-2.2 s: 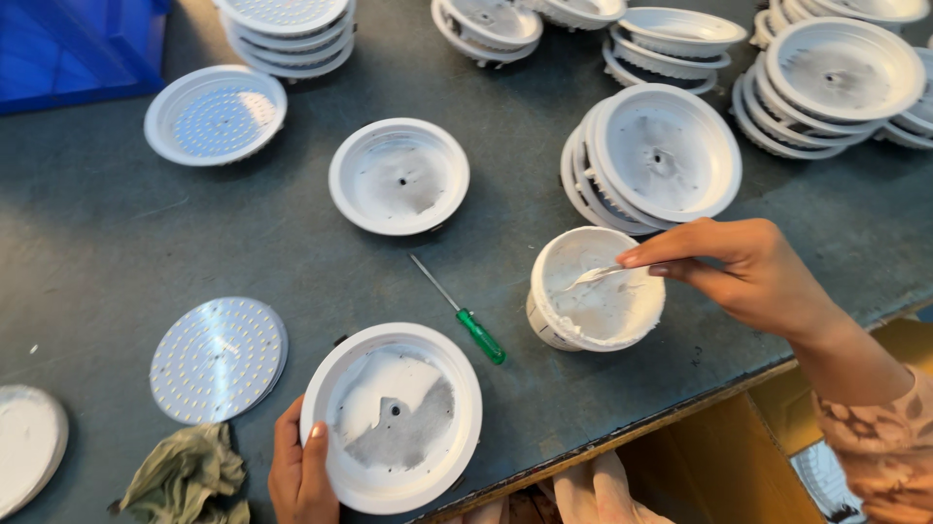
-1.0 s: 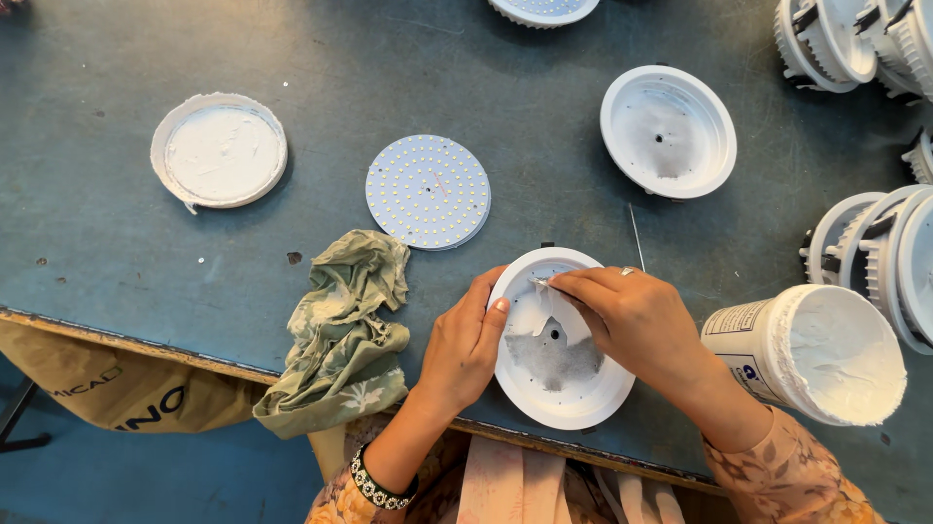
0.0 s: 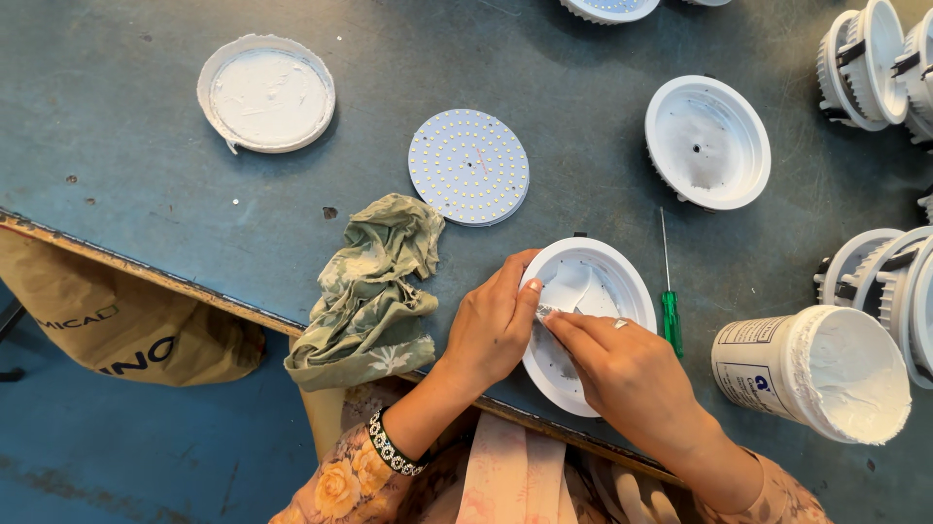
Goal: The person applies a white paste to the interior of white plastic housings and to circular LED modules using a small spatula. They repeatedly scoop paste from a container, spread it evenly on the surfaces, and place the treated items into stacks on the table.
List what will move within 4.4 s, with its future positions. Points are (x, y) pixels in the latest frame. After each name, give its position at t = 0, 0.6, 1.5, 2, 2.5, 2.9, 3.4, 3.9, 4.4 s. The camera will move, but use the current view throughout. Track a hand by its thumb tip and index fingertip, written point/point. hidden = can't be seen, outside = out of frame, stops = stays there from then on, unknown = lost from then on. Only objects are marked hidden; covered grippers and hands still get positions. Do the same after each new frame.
small metal spatula: (550, 314) (571, 360) (608, 293) (594, 313) (574, 275) (558, 285) (558, 306) (573, 358) (619, 359)
white round plastic housing: (586, 326) (582, 327) (569, 304) stops
left hand: (533, 279)/(539, 256) (528, 279)/(537, 258) (528, 290)/(510, 259) stops
right hand: (572, 348)/(553, 318) (601, 404)/(575, 374) (630, 310)/(625, 286) (604, 354)/(591, 331) (584, 285)/(576, 267) (569, 292)/(564, 279) (567, 318)/(560, 303) (614, 370)/(577, 360) (657, 373)/(628, 366)

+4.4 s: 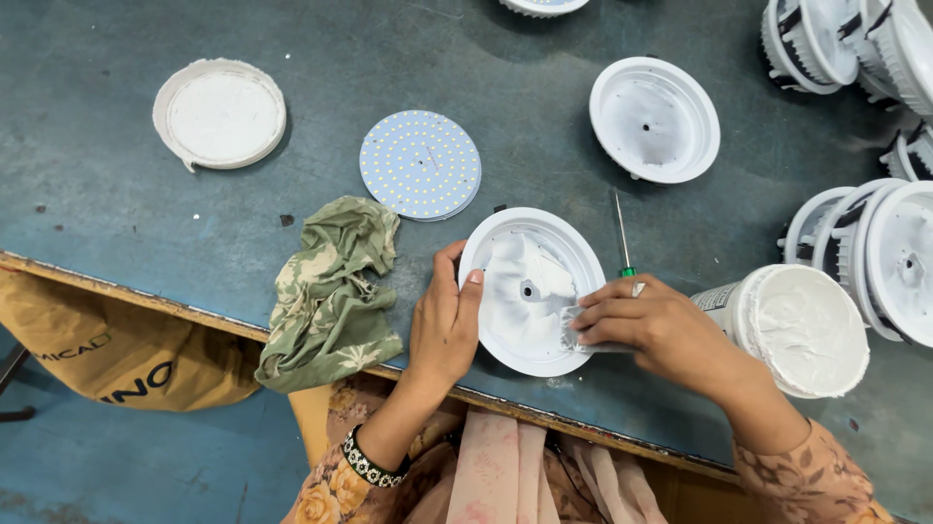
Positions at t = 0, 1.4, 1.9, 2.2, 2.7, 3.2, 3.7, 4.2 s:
small metal spatula: (580, 332) (571, 298) (554, 243) (553, 274) (618, 250) (624, 261) (619, 266) (609, 270)
circular LED module: (420, 163) (420, 163) (420, 163) (420, 163) (420, 163) (425, 151) (423, 102) (343, 246)
left hand: (472, 271)/(467, 247) (469, 269)/(464, 244) (469, 269)/(465, 243) (468, 266)/(464, 242) (481, 267)/(470, 238) (467, 204)/(437, 87) (467, 141)/(422, 14) (278, 271)/(308, 173)
right hand: (618, 342)/(589, 338) (589, 315)/(573, 295) (573, 250)/(554, 234) (573, 285)/(553, 269) (627, 258)/(622, 244) (639, 266)/(634, 254) (632, 271)/(626, 260) (621, 276)/(613, 265)

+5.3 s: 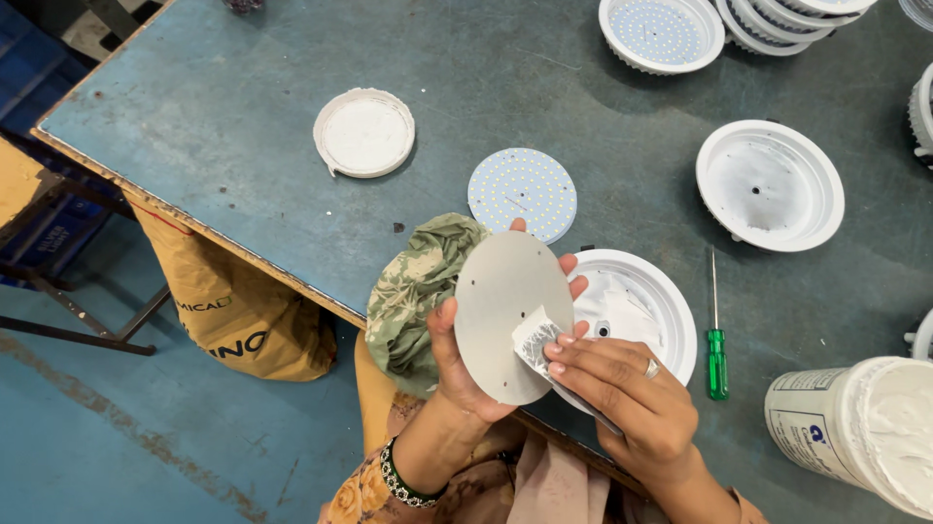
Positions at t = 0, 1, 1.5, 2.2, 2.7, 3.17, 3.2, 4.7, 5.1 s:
small metal spatula: (548, 349) (621, 352) (595, 324) (619, 313) (635, 333) (619, 349) (617, 350) (527, 405) (536, 433)
circular LED module: (513, 316) (563, 357) (574, 373) (568, 369) (572, 372) (570, 365) (569, 365) (521, 336) (506, 332)
left hand: (445, 300)/(518, 226) (515, 353)/(566, 261) (535, 375)/(584, 278) (538, 394)/(582, 265) (567, 447)/(569, 264) (587, 439)/(556, 262) (586, 438)/(555, 261) (467, 335)/(518, 261) (438, 315)/(505, 249)
right hand: (566, 380)/(556, 359) (644, 377)/(642, 351) (612, 363)/(609, 336) (643, 345)/(644, 318) (645, 339)/(640, 316) (623, 353)/(618, 324) (621, 355)/(617, 325) (545, 443)/(543, 418) (564, 469)/(556, 449)

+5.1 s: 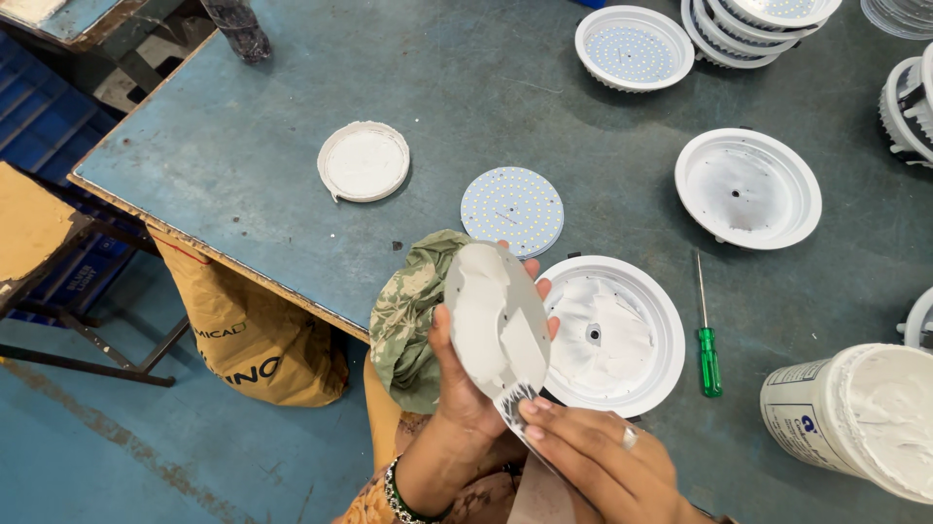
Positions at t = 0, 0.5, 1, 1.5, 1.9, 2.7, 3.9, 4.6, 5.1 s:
small metal spatula: (525, 413) (542, 363) (564, 399) (557, 388) (609, 322) (595, 329) (553, 333) (534, 356) (564, 321)
circular LED module: (497, 325) (527, 334) (500, 317) (509, 319) (542, 352) (547, 358) (518, 330) stops
left hand: (429, 306)/(495, 249) (471, 328)/(541, 252) (427, 305)/(507, 242) (448, 303)/(518, 242) (513, 382)/(543, 262) (531, 403)/(542, 266) (457, 319)/(530, 239) (455, 318)/(524, 243) (449, 297)/(536, 245)
right hand: (553, 448)/(542, 425) (575, 395)/(561, 366) (590, 424)/(582, 399) (591, 412)/(573, 388) (613, 325)/(611, 303) (585, 329)/(584, 306) (581, 365)/(563, 341) (566, 389)/(546, 363) (600, 351)/(575, 329)

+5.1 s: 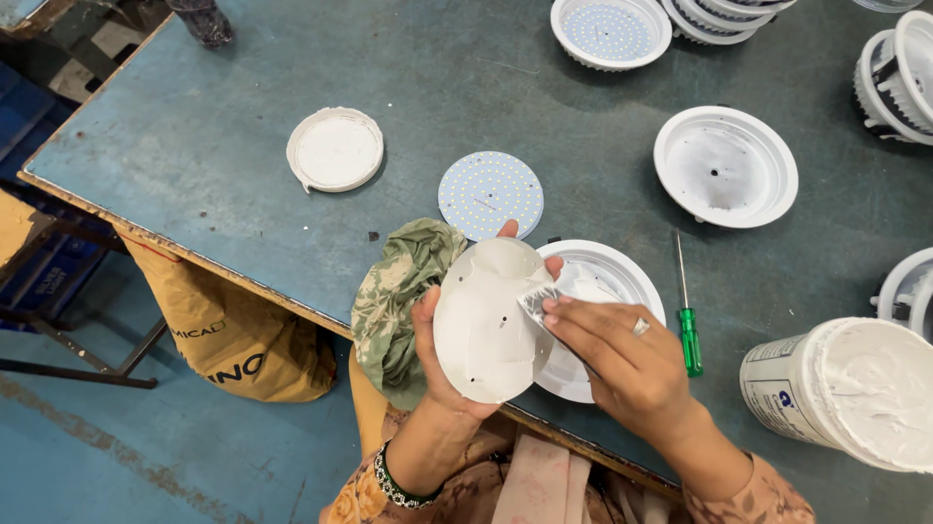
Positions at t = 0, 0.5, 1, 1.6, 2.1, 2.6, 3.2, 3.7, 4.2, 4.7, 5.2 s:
small metal spatula: (544, 307) (558, 357) (561, 312) (704, 360) (701, 380) (702, 369) (665, 385) (634, 406) (689, 395) (905, 330) (840, 344)
white round plastic housing: (586, 320) (586, 320) (586, 320) (586, 320) (586, 320) (586, 320) (597, 37) outside (613, 8) stops
white round plastic housing: (725, 166) (725, 166) (725, 166) (725, 166) (725, 166) (725, 166) (725, 166) (725, 166) (702, 144) (663, 218) (663, 218)
circular LED module: (494, 319) (505, 309) (523, 303) (585, 301) (595, 317) (587, 319) (593, 45) (600, 5) (610, 15) stops
left hand: (424, 287)/(514, 229) (441, 278)/(519, 221) (460, 278)/(537, 215) (616, 345)/(617, 223) (621, 373)/(641, 288) (568, 416)/(600, 347) (577, 97)/(581, 88) (610, 51)/(612, 30) (634, 182)/(646, 181) (570, 315)/(596, 285) unknown
right hand: (581, 336)/(554, 314) (579, 391)/(569, 367) (591, 337)/(577, 310) (706, 371)/(709, 344) (724, 403)/(719, 379) (732, 379)/(713, 360) (695, 384)/(682, 375) (661, 401)/(641, 388) (747, 405)/(721, 391) outside/(913, 331) (891, 372)/(839, 343)

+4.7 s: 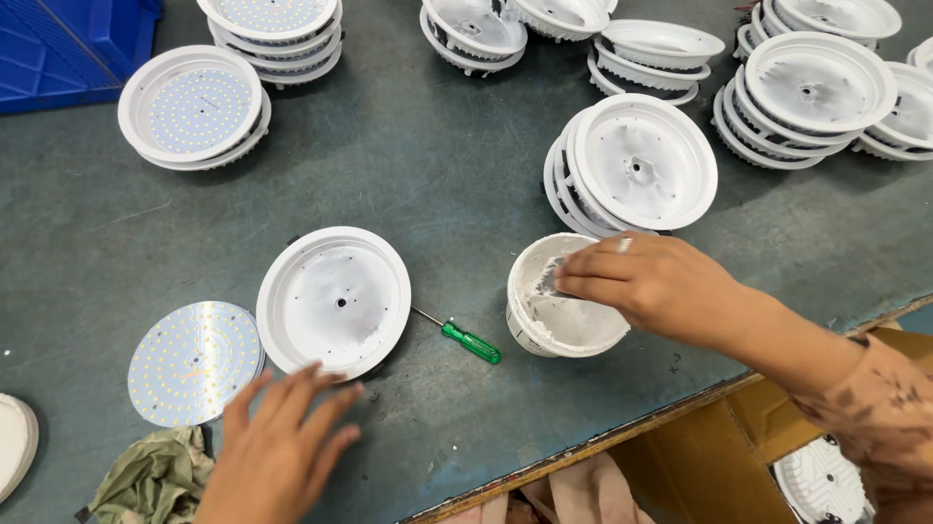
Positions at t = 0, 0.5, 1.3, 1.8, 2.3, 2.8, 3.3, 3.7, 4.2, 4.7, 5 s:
small metal spatula: (554, 279) (549, 290) (577, 313) (636, 286) (679, 327) (447, 342) (426, 371) (394, 394) (382, 397) (431, 448) (356, 409)
white round plastic housing: (334, 303) (334, 303) (334, 303) (334, 303) (334, 303) (349, 313) (382, 435) (366, 452) (356, 452) (367, 454) (372, 451)
green patterned cloth: (150, 479) (150, 479) (84, 494) (60, 520) stops
right hand: (601, 293)/(556, 280) (587, 289)/(548, 290) (604, 319)/(584, 308) (648, 286)/(632, 273) (698, 318)/(682, 307) (465, 348)/(460, 323) (434, 377)/(426, 353) (411, 403)/(393, 388) (425, 424)/(384, 412) (464, 465)/(429, 451) (373, 408)/(356, 398)

